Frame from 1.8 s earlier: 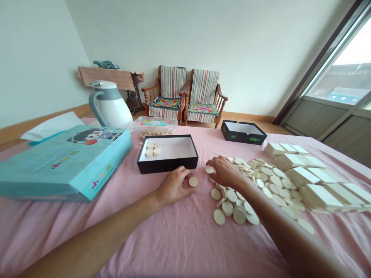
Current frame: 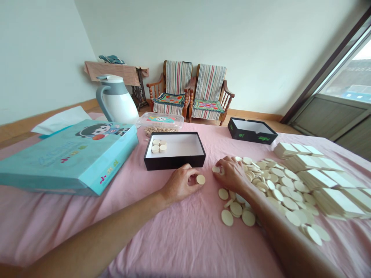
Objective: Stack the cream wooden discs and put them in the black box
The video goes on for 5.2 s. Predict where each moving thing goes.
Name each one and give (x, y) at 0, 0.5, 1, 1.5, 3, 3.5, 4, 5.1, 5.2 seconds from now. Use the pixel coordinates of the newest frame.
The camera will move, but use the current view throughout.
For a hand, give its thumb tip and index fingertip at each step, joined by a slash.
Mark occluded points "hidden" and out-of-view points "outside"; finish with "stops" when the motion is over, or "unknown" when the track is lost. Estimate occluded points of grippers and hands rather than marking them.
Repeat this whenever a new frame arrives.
cream wooden disc: (216, 169) (199, 178) hidden hidden hidden hidden hidden hidden hidden
cream wooden disc: hidden hidden (222, 177) (204, 175) hidden hidden hidden hidden hidden
cream wooden disc: hidden hidden hidden hidden (215, 179) (216, 177) (200, 177) hidden hidden
left hand: (202, 185)/(201, 180) (200, 186)/(201, 180) (204, 185)/(202, 178) (200, 185)/(200, 179) (203, 186)/(202, 176) (203, 185)/(201, 178) (200, 186)/(200, 177) (187, 179)/(196, 179) (187, 179)/(196, 179)
right hand: (216, 171)/(217, 168) (207, 176)/(204, 170) (225, 181)/(222, 176) (205, 177)/(203, 173) (222, 175)/(217, 174) (217, 179)/(214, 175) (210, 182)/(198, 173) (205, 184)/(199, 169) (215, 179)/(208, 169)

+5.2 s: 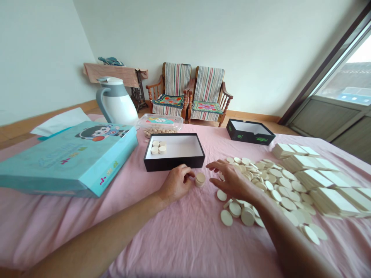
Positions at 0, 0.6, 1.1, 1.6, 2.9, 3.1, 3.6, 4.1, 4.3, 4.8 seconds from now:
cream wooden disc: hidden (223, 176) (219, 172) (201, 176) hidden hidden hidden hidden hidden hidden
left hand: (186, 180)/(195, 179) (195, 186)/(201, 177) (202, 185)/(201, 177) (201, 184)/(200, 179) (202, 184)/(199, 180) (204, 187)/(201, 176) (205, 184)/(204, 175) (199, 175)/(197, 170) (185, 164)/(192, 165) (185, 162)/(190, 166)
right hand: (214, 180)/(207, 170) (229, 178)/(217, 172) (220, 174)/(213, 170) (198, 179)/(204, 174) (215, 180)/(197, 176) (219, 177)/(204, 169) (213, 181)/(204, 175) (211, 184)/(204, 170) (202, 190)/(192, 173) (201, 183)/(194, 183)

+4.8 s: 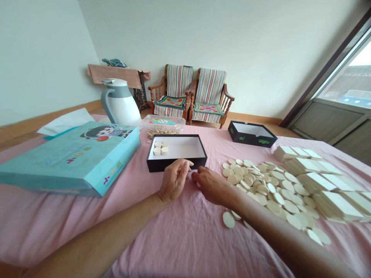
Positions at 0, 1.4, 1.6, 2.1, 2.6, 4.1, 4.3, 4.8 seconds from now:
stack of cream wooden discs: (198, 184) (173, 146) (173, 149) (175, 147) (175, 147) (168, 144) stops
left hand: (188, 163)/(193, 167) (152, 165)/(154, 154) (152, 166)/(154, 154) (152, 166)/(154, 155) (151, 167)/(154, 155) (150, 167)/(153, 161) stops
right hand: (203, 184)/(196, 184) (176, 151)/(172, 146) (175, 152)/(171, 148) (183, 154)/(185, 153) (179, 155)/(180, 155) (166, 145)/(172, 141) (164, 145)/(170, 142) (162, 145)/(170, 143)

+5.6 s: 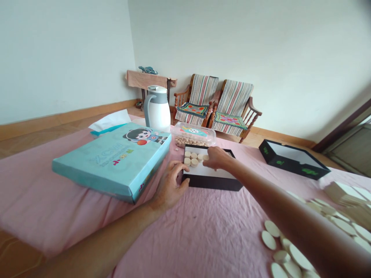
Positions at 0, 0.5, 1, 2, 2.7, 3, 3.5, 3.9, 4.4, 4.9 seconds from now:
stack of cream wooden discs: hidden hidden hidden (273, 240) (277, 238) (262, 226) (266, 225) (269, 225) (255, 214) (253, 218)
left hand: (186, 180)/(189, 173) (185, 180)/(190, 173) (186, 179)/(190, 174) (199, 186)/(205, 175) (281, 248)/(284, 241) (260, 229)/(267, 227) (281, 234)/(282, 228) (276, 237)/(274, 225) (260, 224)/(261, 215) (257, 228)/(258, 216)
right hand: (206, 163)/(210, 164) (207, 168)/(209, 170) (206, 169)/(206, 171) (291, 194)/(286, 193) (317, 206)/(309, 205) (317, 207)/(309, 206) (309, 210)/(299, 206) (308, 209)/(300, 205) (308, 209)/(299, 206) (312, 264)/(302, 262)

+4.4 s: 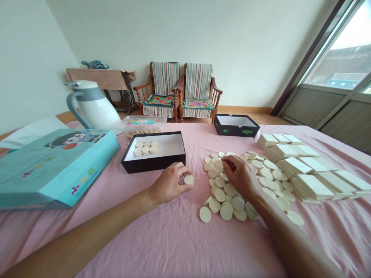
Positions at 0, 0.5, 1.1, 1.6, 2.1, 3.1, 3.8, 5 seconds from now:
cream wooden disc: hidden hidden (199, 185) (190, 179) hidden hidden hidden hidden
right hand: (225, 163)/(221, 163) (214, 201)/(207, 203) (208, 185)/(197, 181) (194, 183)/(188, 178) (215, 170)/(213, 167) (193, 176)/(192, 175) (197, 183)/(194, 179) (212, 177)/(207, 178)

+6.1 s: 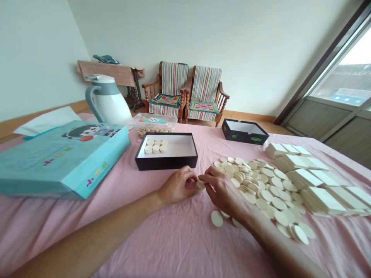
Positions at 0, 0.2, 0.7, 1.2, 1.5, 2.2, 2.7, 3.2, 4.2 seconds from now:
cream wooden disc: hidden hidden hidden hidden hidden (227, 196) (209, 176) (204, 180) (204, 181)
left hand: (202, 190)/(198, 185) (202, 190)/(199, 184) (203, 193)/(199, 182) (203, 182)/(199, 178) (196, 170)/(195, 176) (204, 190)/(200, 182) (204, 190)/(200, 182) (203, 187)/(200, 180) (189, 181)/(199, 177)
right hand: (209, 183)/(200, 187) (213, 186)/(202, 183) (239, 204)/(229, 196) (211, 185)/(207, 177) (207, 185)/(202, 176) (235, 200)/(225, 196) (212, 181)/(207, 175) (210, 182)/(207, 174) (217, 185)/(206, 178)

